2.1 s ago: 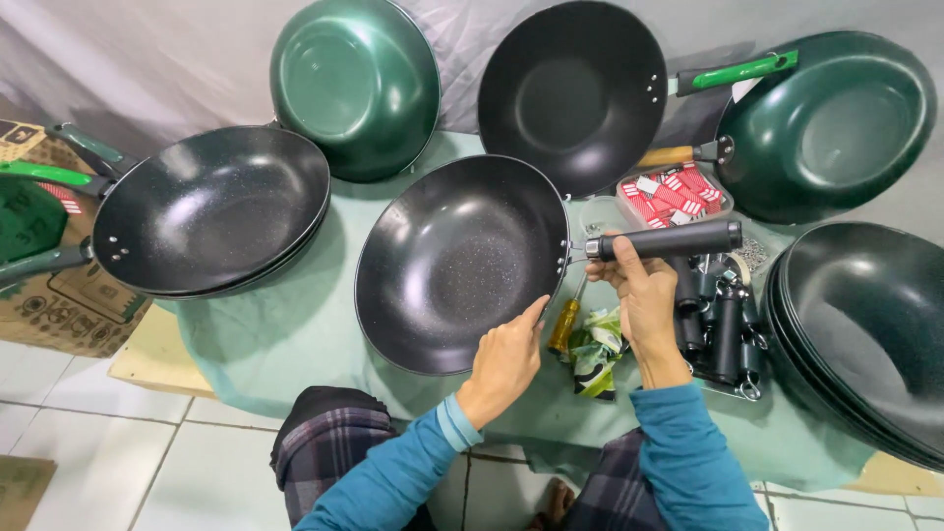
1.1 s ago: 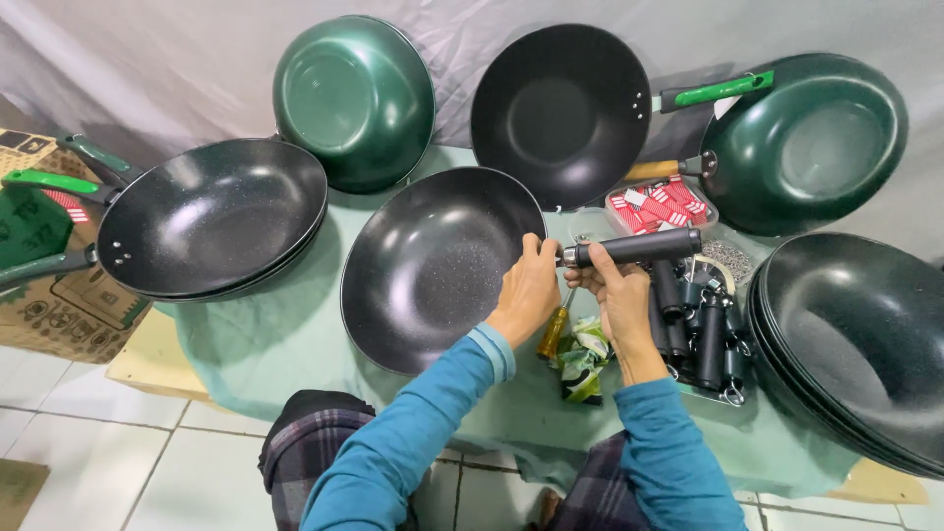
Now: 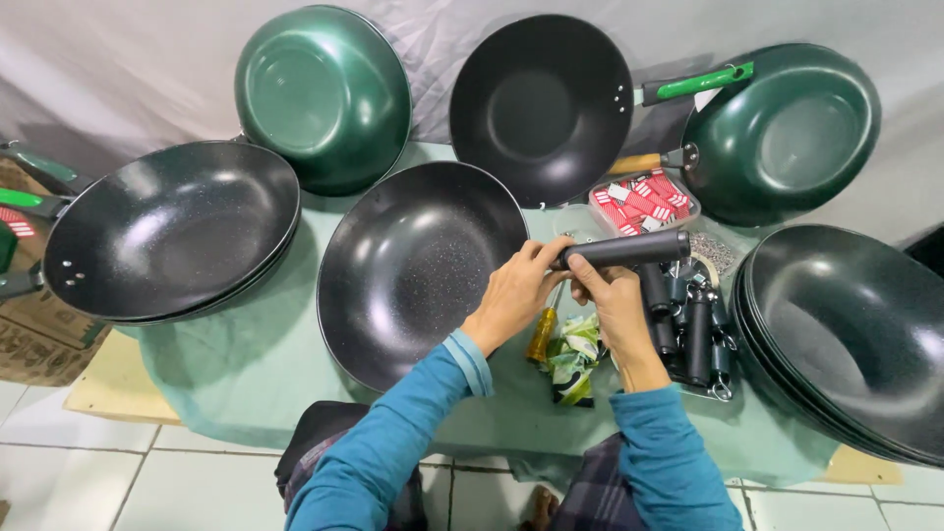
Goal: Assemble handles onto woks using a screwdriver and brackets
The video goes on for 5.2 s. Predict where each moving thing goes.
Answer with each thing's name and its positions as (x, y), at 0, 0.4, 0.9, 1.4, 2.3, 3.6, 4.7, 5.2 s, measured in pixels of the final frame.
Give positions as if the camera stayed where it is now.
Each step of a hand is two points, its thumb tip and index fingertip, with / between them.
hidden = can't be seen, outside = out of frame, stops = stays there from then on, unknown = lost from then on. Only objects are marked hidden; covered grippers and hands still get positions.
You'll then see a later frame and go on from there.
black speckled wok with metal bracket: (425, 276) (423, 274) (426, 274) (424, 273) (411, 272) stops
black cylindrical handle grip: (622, 251) (617, 247) (619, 255) (618, 256) (599, 230) (597, 224) stops
left hand: (568, 275)/(572, 240) (565, 269)/(567, 237) (567, 276)/(568, 242) (567, 277)/(568, 243) (550, 258)/(551, 223) (547, 253)/(547, 219) stops
right hand: (571, 254)/(566, 271) (672, 264)/(675, 257) (664, 276)/(695, 282) (670, 267)/(691, 279) (698, 234)/(699, 223) (619, 236)/(618, 223) (622, 254)/(620, 240) (589, 273)/(579, 269)

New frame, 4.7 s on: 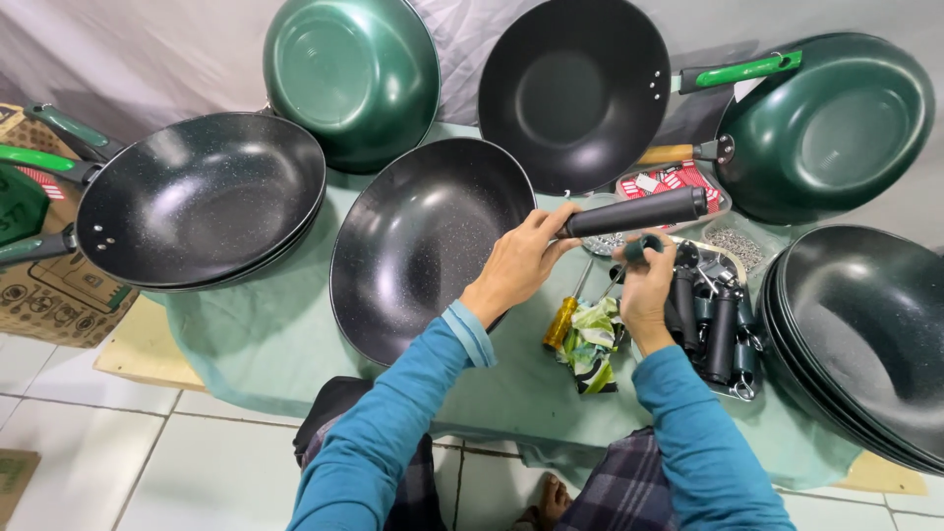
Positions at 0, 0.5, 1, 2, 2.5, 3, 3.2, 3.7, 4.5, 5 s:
black speckled wok with metal bracket: (434, 249) (434, 247) (432, 248) (430, 252) (432, 257) (413, 259) (407, 258) stops
black cylindrical handle grip: (634, 212) (635, 212) (633, 211) (631, 218) (630, 244) (609, 246) (605, 241) (601, 254) (601, 265) (599, 262)
dark green end cap with ring bolt: (640, 249) hidden hidden (717, 315) (709, 293) (774, 273) (777, 273) (715, 250) (685, 265) (678, 265)
left hand: (578, 242)/(579, 203) (576, 241)/(578, 203) (573, 241)/(575, 204) (574, 247)/(579, 210) (577, 265)/(582, 230) (559, 264)/(563, 237) (554, 261)/(557, 236) (551, 271)/(554, 245) stops
right hand: (651, 246)/(649, 233) (615, 264)/(604, 260) (609, 239)/(602, 239) (679, 291)/(690, 293) (665, 276)/(681, 276) (752, 255)/(735, 279) (743, 257)/(740, 271) (665, 233)/(682, 243) (677, 291)/(675, 250) (707, 290)/(669, 244)

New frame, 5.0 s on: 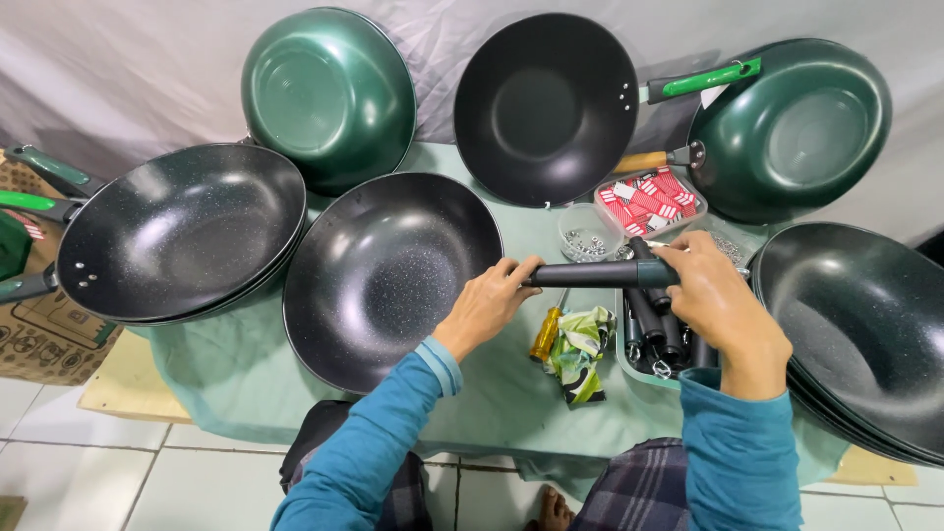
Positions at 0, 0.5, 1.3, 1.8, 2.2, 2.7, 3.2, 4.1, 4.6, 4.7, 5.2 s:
dark green end cap with ring bolt: (659, 273) (659, 268) (660, 250) (662, 254) (665, 253) (658, 253) stops
left hand: (537, 291)/(539, 266) (536, 288)/(537, 262) (532, 281)/(533, 252) (539, 283)/(537, 249) (533, 277)/(533, 247) (538, 284)/(536, 253) (541, 289)/(543, 257) (562, 287)/(555, 258) (621, 281)/(640, 236) (624, 281)/(640, 242) (621, 284)/(633, 246)
right hand: (689, 296)/(650, 254) (657, 281)/(642, 250) (657, 274)/(673, 233) (667, 258)/(672, 242) (666, 271)/(657, 226) (660, 255)/(643, 237) (668, 245)/(637, 257) (668, 243)/(645, 261) (665, 245)/(653, 258) (662, 247)/(655, 260) (684, 253)/(684, 218)

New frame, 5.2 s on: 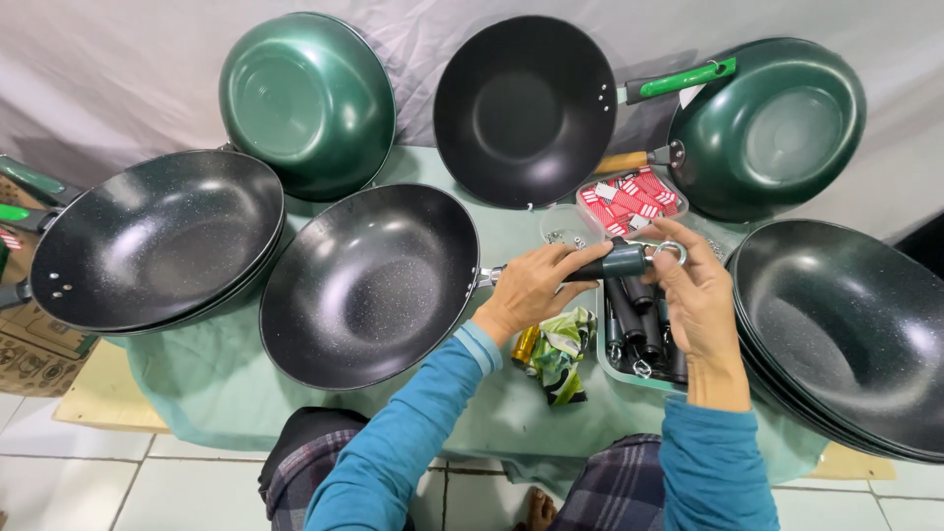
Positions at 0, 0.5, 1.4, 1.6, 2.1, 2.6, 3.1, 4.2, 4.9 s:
right hand: (657, 251)/(658, 217) (664, 253)/(666, 241) (665, 253)/(664, 245) (667, 272)/(659, 249) (666, 261)/(650, 246) (658, 268)/(651, 241) (655, 247)/(658, 268) (646, 273)/(653, 244) (667, 242)/(661, 243)

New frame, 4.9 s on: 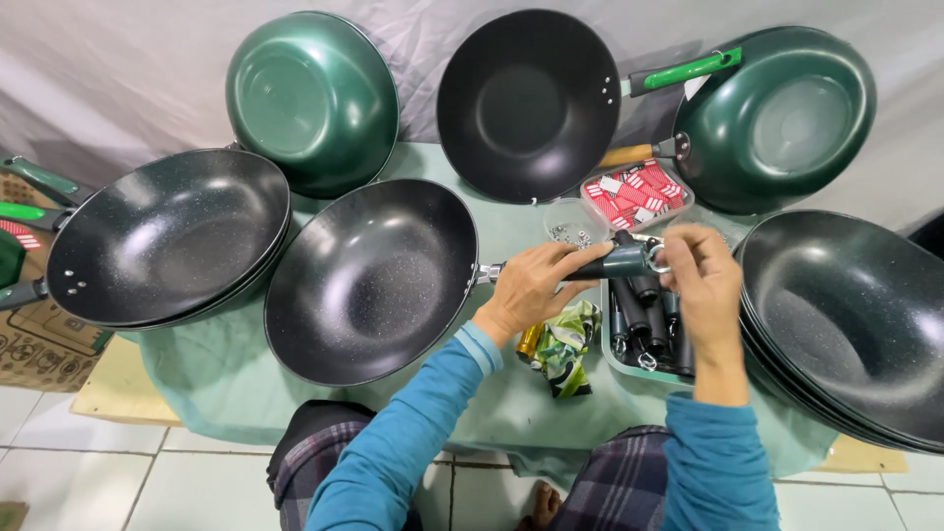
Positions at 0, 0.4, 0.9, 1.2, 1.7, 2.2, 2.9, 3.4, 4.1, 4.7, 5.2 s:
right hand: (671, 236)/(665, 237) (654, 265)/(659, 240) (663, 237)/(659, 277) (648, 253)/(652, 228) (649, 256)/(657, 270) (656, 244)/(658, 244) (651, 247)/(653, 285) (648, 281)/(656, 244) (658, 247)/(654, 279) (649, 257)/(656, 272) (653, 251)/(657, 250)

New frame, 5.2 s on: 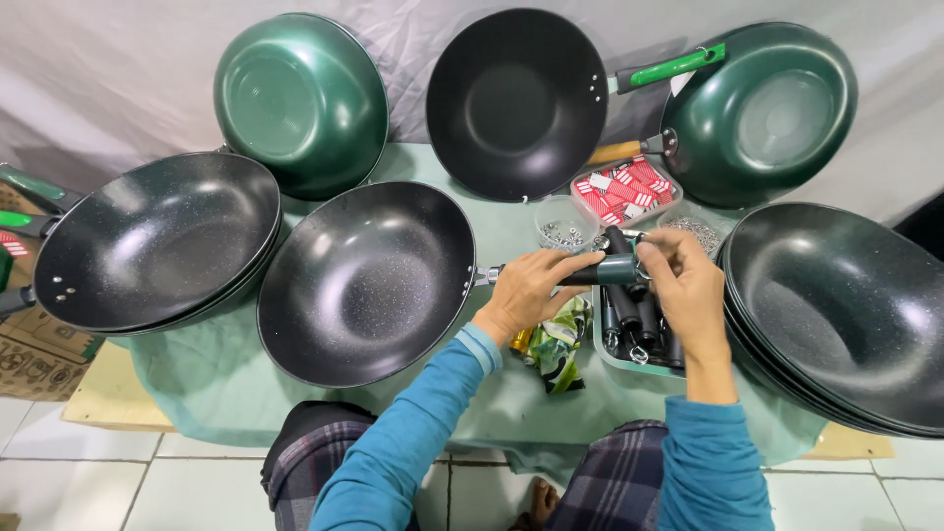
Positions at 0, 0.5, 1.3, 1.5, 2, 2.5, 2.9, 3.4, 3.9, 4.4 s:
dark green end cap with ring bolt: (619, 268) (617, 263) (618, 259) (616, 259) (614, 256) (618, 269) (621, 276) (622, 282) (621, 290) (617, 288)
left hand: (591, 287)/(599, 253) (588, 285)/(596, 251) (587, 279)/(592, 244) (584, 280)/(592, 245) (587, 279)/(591, 242) (589, 285)/(599, 254) (592, 291)/(602, 262) (592, 295)/(600, 264) stops
right hand: (643, 244)/(647, 242) (635, 267)/(636, 252) (645, 268)/(653, 238) (637, 262)/(645, 240) (637, 254)/(638, 248) (642, 245)/(648, 274) (644, 252)/(641, 281) (640, 263)/(640, 289) (632, 278)/(636, 301) (629, 273)/(632, 297)

